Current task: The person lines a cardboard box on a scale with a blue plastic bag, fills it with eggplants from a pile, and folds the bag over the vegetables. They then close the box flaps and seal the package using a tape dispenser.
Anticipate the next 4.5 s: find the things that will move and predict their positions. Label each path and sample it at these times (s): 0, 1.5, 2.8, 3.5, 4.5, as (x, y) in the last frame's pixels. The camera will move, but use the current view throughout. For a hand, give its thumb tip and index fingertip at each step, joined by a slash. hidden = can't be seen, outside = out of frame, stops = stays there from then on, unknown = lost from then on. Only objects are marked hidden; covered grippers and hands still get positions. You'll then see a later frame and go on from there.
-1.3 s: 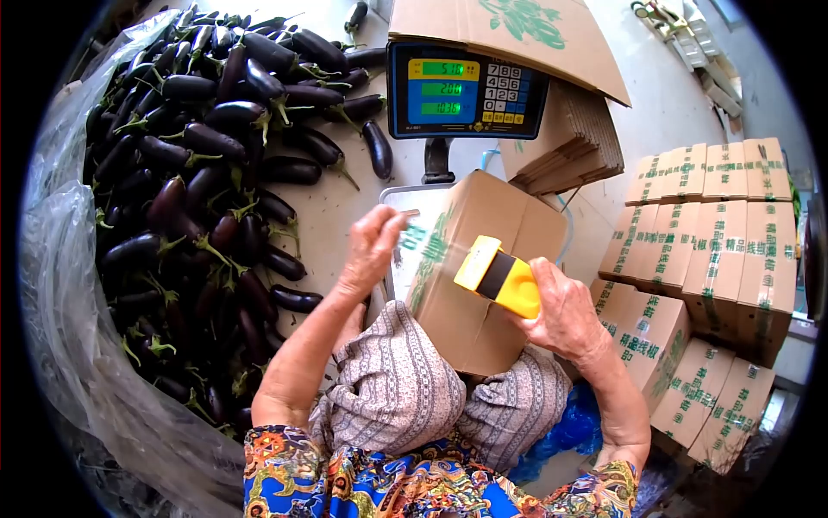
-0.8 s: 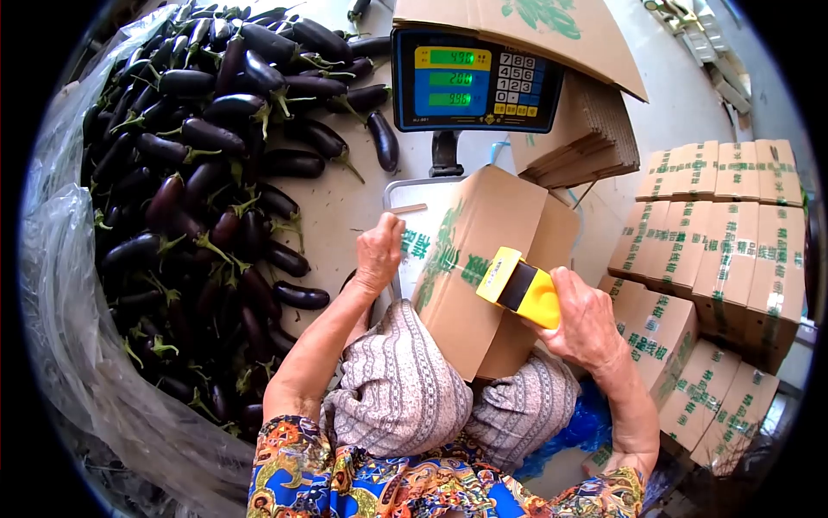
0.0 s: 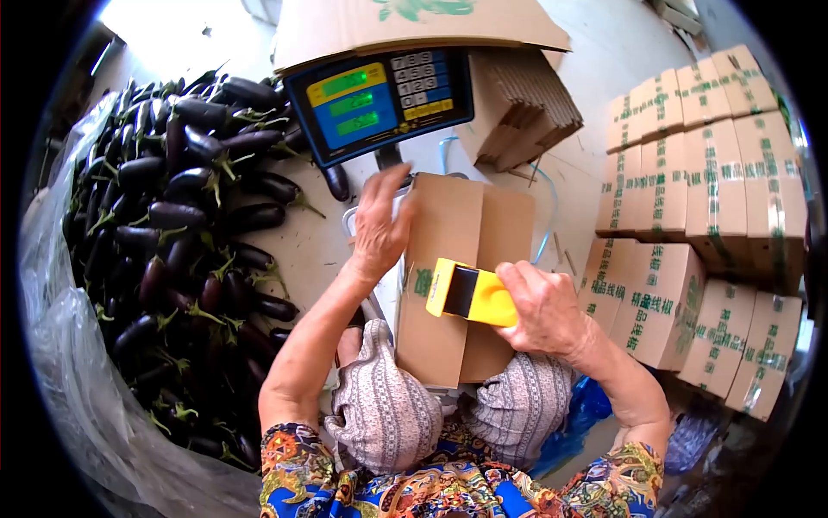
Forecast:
cardboard box with green print: (463, 275) (476, 282) (430, 278) (426, 274) (438, 268)
yellow tape dispenser: (472, 293) (552, 299) (405, 286) (495, 302) (439, 275)
left hand: (415, 200)/(408, 171) (480, 218)/(484, 178) (380, 239)/(371, 215) (369, 242)/(384, 243) (387, 228)/(386, 206)
right hand: (503, 319)/(503, 275) (556, 311)/(567, 285) (443, 310)/(443, 270) (502, 316)/(512, 291) (480, 304)/(490, 263)

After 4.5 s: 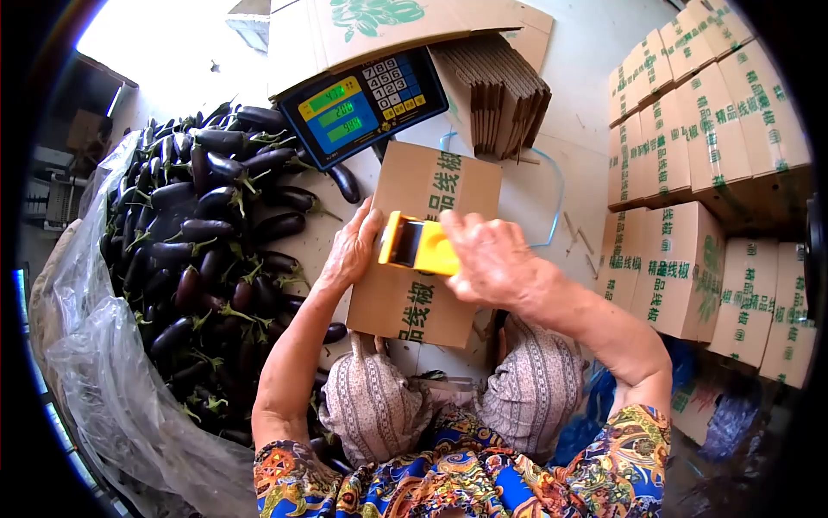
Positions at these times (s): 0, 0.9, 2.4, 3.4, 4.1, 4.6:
cardboard box with green print: (424, 242) (404, 245) (484, 265) (453, 269) (441, 269) (441, 269)
yellow tape dispenser: (419, 245) (518, 282) (546, 220) (561, 267) (454, 249) (428, 266)
left hand: (375, 212)/(377, 195) (363, 210)/(367, 209) (417, 247)/(407, 217) (390, 210)/(382, 188) (400, 235)/(415, 247) (283, 228)/(290, 234)
right hand: (462, 270)/(464, 228) (531, 298)/(538, 276) (545, 209)/(538, 213) (569, 262)/(558, 249) (449, 292)/(471, 234) (440, 298)/(453, 248)

